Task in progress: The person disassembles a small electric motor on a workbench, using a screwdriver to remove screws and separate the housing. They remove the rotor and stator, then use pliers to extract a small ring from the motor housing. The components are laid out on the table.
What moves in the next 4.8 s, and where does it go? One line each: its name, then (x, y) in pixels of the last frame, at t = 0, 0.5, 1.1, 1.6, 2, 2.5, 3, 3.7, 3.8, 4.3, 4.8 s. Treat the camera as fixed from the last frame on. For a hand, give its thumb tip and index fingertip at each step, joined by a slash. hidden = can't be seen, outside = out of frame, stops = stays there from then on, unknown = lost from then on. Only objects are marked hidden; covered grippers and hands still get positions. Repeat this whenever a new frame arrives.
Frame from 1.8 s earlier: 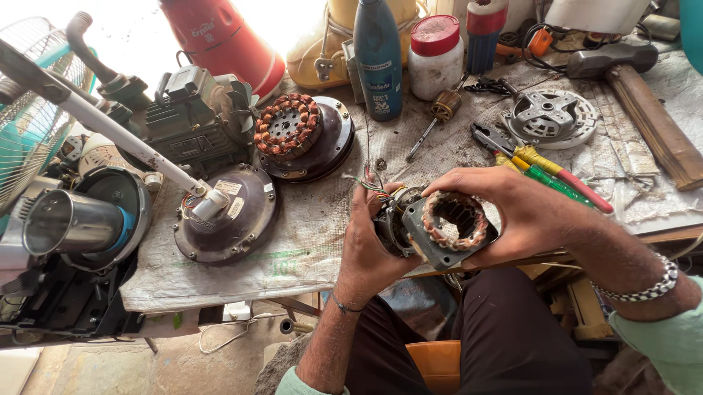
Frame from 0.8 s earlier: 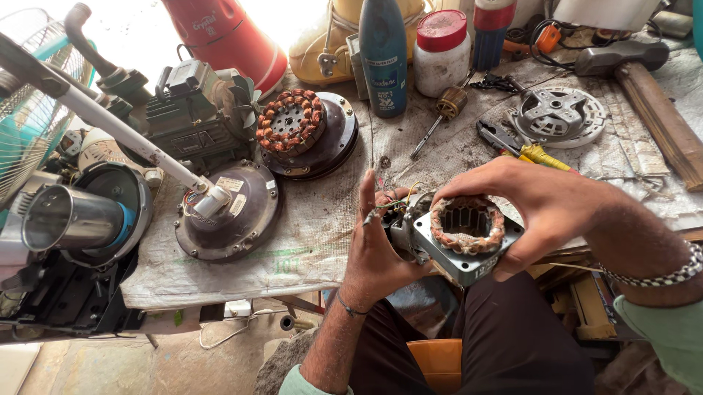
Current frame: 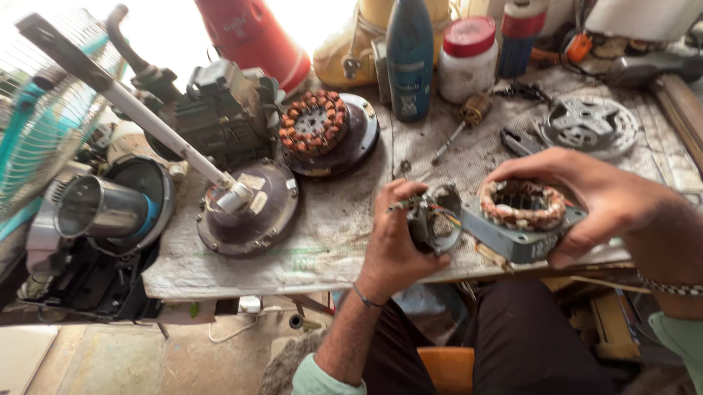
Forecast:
square stator with copper windings: (521, 217) (518, 220) (585, 188) (563, 177) (576, 128) (429, 144) (359, 189) (354, 213) stops
dull grey motor end housing: (435, 221) (430, 219) (428, 219) (421, 216) (432, 222) (442, 240) (454, 252) (450, 239) (450, 237) (432, 228) (433, 226)
left hand: (444, 253)/(422, 187) (448, 258)/(403, 175) (443, 254)/(421, 180) (440, 252)/(409, 180) (447, 259)/(420, 183) (448, 284)/(439, 201) (457, 296)/(456, 213) (461, 286)/(447, 200) (462, 283)/(445, 197) (451, 270)/(430, 191) (454, 267)/(427, 188)
right hand: (555, 259)/(482, 202) (559, 259)/(481, 211) (601, 250)/(545, 158) (572, 233)/(541, 153) (584, 187)/(571, 105) (427, 177)/(435, 138) (373, 216)/(380, 174) (419, 173)/(421, 164) (459, 199)/(453, 194) (448, 241)/(440, 222) (466, 234)/(465, 225)

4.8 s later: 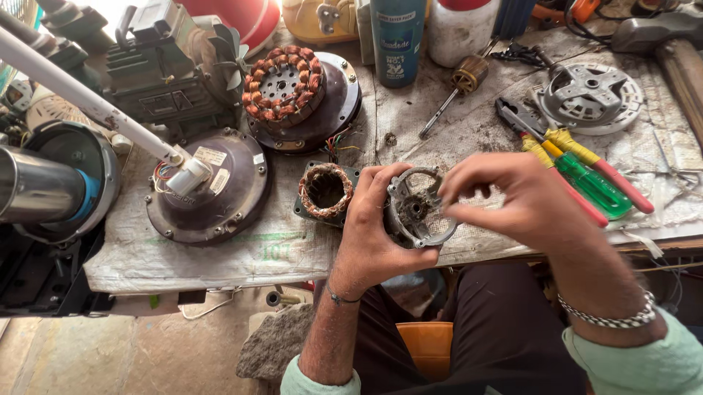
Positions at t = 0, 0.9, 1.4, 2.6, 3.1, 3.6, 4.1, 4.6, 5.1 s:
dull grey motor end housing: (421, 208) (408, 182) (408, 188) stops
rotor with steel shaft: (469, 75) (469, 75) (469, 75) (450, 129) (455, 136) (469, 149) (461, 135) (430, 100) (481, 88)
small metal ring: hidden hidden hidden (518, 151) (503, 152) (484, 159) hidden hidden hidden
left hand: (438, 248)/(412, 163) (396, 222)/(375, 123) (433, 112)/(401, 75) (424, 147)/(447, 113) (426, 156)/(445, 123) (436, 170)/(462, 134) (433, 157)/(447, 125) (412, 113)/(410, 100) (477, 101)/(449, 98)
right hand: (451, 213)/(450, 203) (460, 181)/(467, 177) (456, 178)/(460, 172) (517, 160)/(535, 145) (507, 160)/(516, 143) (483, 168)/(491, 152) (486, 165)/(512, 139) (490, 160)/(522, 141) (481, 160)/(484, 147)

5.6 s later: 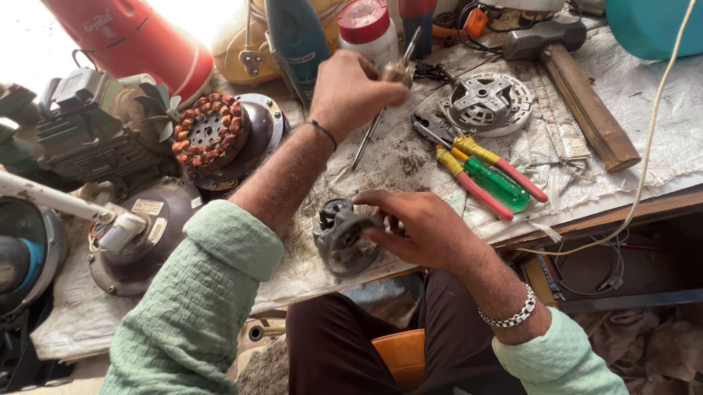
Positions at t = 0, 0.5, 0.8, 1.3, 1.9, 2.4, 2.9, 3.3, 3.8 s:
dull grey motor end housing: (348, 236) (397, 176) (399, 88) (400, 94) stops
rotor with steel shaft: (395, 77) (343, 43) (328, 119) (358, 149) (374, 177) (377, 174) stops
left hand: (399, 95)/(380, 91) (353, 44)/(344, 63) (335, 113)/(331, 123) (349, 138)/(353, 150) (390, 194)/(394, 164) (389, 189)/(392, 165) (391, 180)/(392, 163) (391, 183)/(393, 167) (396, 178)/(390, 160)
right hand: (363, 235)/(356, 202) (420, 165)/(420, 152) (406, 117)/(418, 80) (398, 176)/(400, 163) (415, 184)/(401, 172) (414, 176)/(408, 165) (417, 173)/(422, 165) (421, 150)/(430, 164) (417, 172)/(419, 149)

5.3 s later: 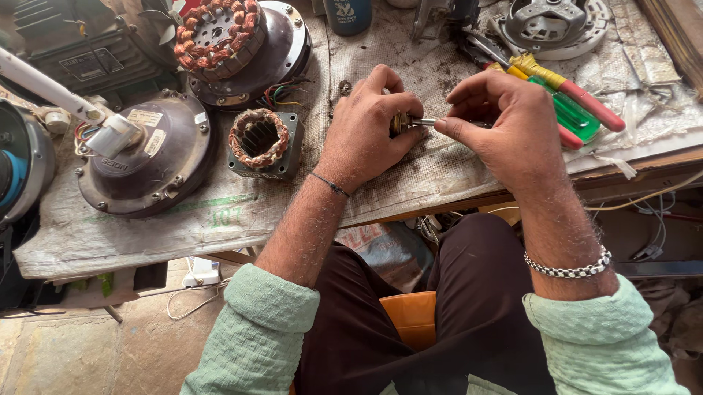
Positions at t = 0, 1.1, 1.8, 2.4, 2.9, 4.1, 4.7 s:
left hand: (423, 136)/(415, 118) (414, 132)/(418, 84) (433, 145)/(421, 86) (433, 148)/(420, 85) (431, 144)/(418, 86) (428, 145)/(414, 88) (409, 134)/(394, 116)
right hand: (439, 126)/(450, 100) (478, 104)/(475, 80) (467, 99)/(468, 82) (458, 103)/(469, 81) (456, 107)/(470, 79) (461, 95)/(470, 66) (458, 79)/(454, 76)

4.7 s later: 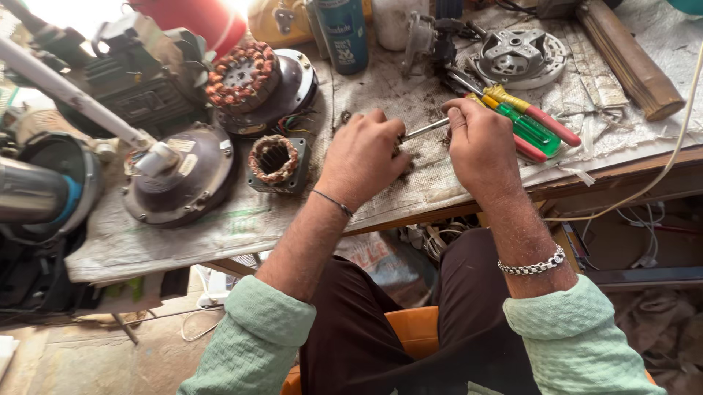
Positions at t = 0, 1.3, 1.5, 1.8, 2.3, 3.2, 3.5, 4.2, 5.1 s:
rotor with steel shaft: (393, 143) (335, 118) (334, 93) stops
silver cross-shaped motor end bracket: (513, 54) (513, 54) (513, 54) (513, 54) (517, 60) (379, 123) (401, 165) (400, 169) (404, 170)
green-handled screwdriver: (529, 131) (529, 131) (529, 131) (529, 131) (529, 131) (529, 131) (529, 131) (520, 123) (543, 53)
left hand: (407, 157)/(394, 141) (326, 111)/(334, 109) (334, 97)/(346, 83) (414, 52)/(441, 9) (469, 85)/(550, 34) (395, 145)/(355, 113) (416, 185)/(372, 122) (421, 198)/(385, 128) (430, 195)/(388, 136)
right hand: (448, 108)/(446, 105) (417, 123)/(438, 114) (419, 119)/(440, 112) (426, 112)/(436, 131) (422, 133)/(436, 125) (435, 112)/(438, 108) (461, 101)/(467, 91) (530, 137)/(540, 109) (582, 67)/(558, 68)

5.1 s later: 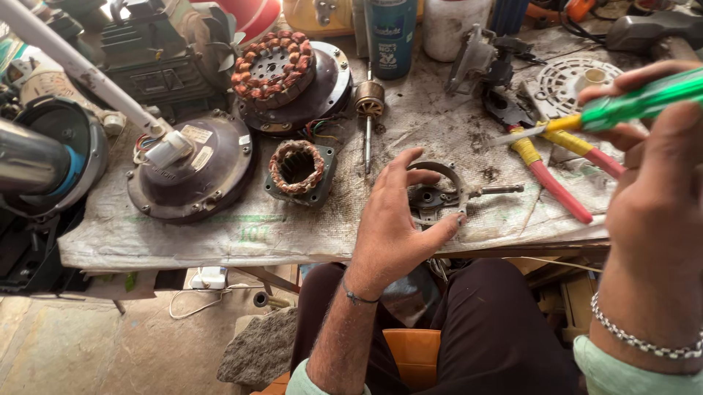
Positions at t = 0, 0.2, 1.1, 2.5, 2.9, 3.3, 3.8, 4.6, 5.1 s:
green-handled screwdriver: (640, 102) (550, 133) (488, 110) (488, 116) (487, 120) (495, 115) (496, 118) (497, 106) (495, 102)
left hand: (454, 220)/(417, 150) (460, 217)/(420, 146) (465, 219)/(419, 141) (462, 215)/(405, 135) (459, 214)/(404, 134) (460, 214)/(411, 136) (459, 216)/(418, 140) stops
right hand: (659, 116)/(628, 111) (539, 150)/(616, 85) (502, 123)/(551, 41) (464, 136)/(491, 64) (463, 131)/(476, 61) (461, 133)/(479, 57) (472, 123)/(498, 50) (462, 129)/(501, 43) (459, 127)/(489, 44)

